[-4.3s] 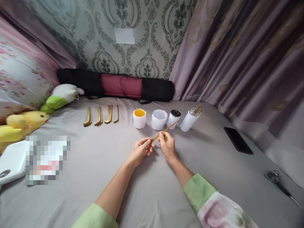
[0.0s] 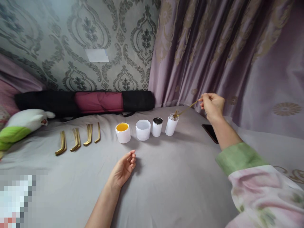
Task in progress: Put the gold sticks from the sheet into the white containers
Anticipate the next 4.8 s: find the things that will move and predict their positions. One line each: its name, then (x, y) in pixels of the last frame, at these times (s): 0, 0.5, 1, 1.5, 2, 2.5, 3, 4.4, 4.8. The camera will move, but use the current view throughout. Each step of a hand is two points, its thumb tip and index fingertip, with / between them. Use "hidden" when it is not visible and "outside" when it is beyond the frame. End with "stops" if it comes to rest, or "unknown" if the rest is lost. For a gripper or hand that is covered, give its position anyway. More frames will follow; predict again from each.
gold stick with bent tip: (187, 108) (181, 113) (179, 114) (177, 115) (177, 115) (177, 115) (177, 115) hidden hidden
right hand: (204, 95)/(201, 97) (191, 98)/(189, 101) (184, 104)/(183, 106) (181, 108)/(180, 110) (180, 111)/(179, 112) (179, 112)/(179, 113) (180, 110)/(179, 113) (188, 115)/(184, 118) (182, 123)/(179, 127)

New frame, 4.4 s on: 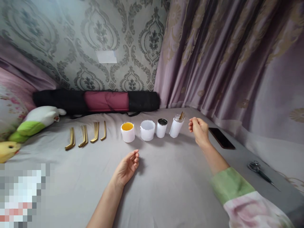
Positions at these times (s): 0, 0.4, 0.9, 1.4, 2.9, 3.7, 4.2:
left hand: (136, 154)/(137, 151) (136, 154)/(137, 151) (135, 154)/(137, 151) (135, 152)/(136, 151) (107, 133)/(105, 131) (108, 135)/(106, 133) unknown
right hand: (193, 117)/(190, 121) (187, 126)/(184, 130) (172, 135)/(169, 139) (151, 142)/(149, 147) (147, 146)/(145, 151) stops

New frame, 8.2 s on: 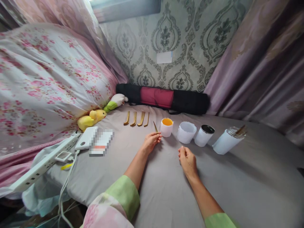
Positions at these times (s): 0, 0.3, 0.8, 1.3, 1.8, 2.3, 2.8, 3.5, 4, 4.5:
gold stick with bent tip: (156, 128) (155, 128) (155, 124) (166, 124) (182, 129) (190, 140) (191, 144) (192, 146) (195, 146) (196, 145)
left hand: (161, 136)/(161, 133) (161, 137)/(162, 135) (162, 137)/(163, 134) (166, 141)/(171, 138) (170, 146)/(175, 142) (172, 149)/(178, 146) (172, 150)/(178, 147) (173, 147)/(176, 147) (175, 145)/(177, 147) (178, 148)/(180, 150)
right hand: (182, 147)/(179, 152) (182, 147)/(179, 152) (182, 147)/(179, 151) (183, 146)/(180, 151) (186, 146)/(182, 148) (185, 147)/(184, 144) (185, 147)/(183, 145) (187, 146)/(185, 145) (189, 146)/(187, 146) (190, 147)/(187, 147)

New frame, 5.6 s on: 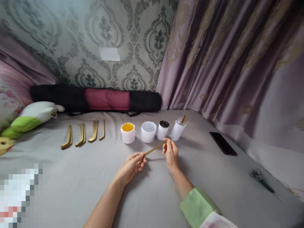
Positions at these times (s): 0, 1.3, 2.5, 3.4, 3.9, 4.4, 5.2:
gold stick with bent tip: (157, 148) (156, 147) (192, 125) (200, 111) (191, 114) (184, 115) (183, 117)
left hand: (144, 154)/(146, 155) (142, 153)/(144, 153) (138, 152)/(140, 150) stops
right hand: (169, 140)/(164, 140) (173, 137)/(169, 138) (215, 113)/(210, 115) (222, 100)/(215, 101) (206, 100)/(202, 102) (193, 103)/(189, 104) (185, 109)/(182, 110)

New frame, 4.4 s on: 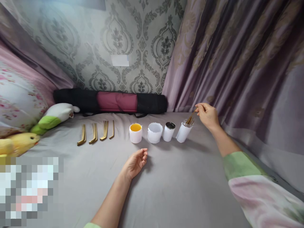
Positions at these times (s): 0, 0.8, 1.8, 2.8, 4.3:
right hand: (199, 105)/(195, 106) (192, 111)/(189, 112) (190, 115)/(187, 116) (190, 114)/(188, 114) (199, 111)/(196, 111)

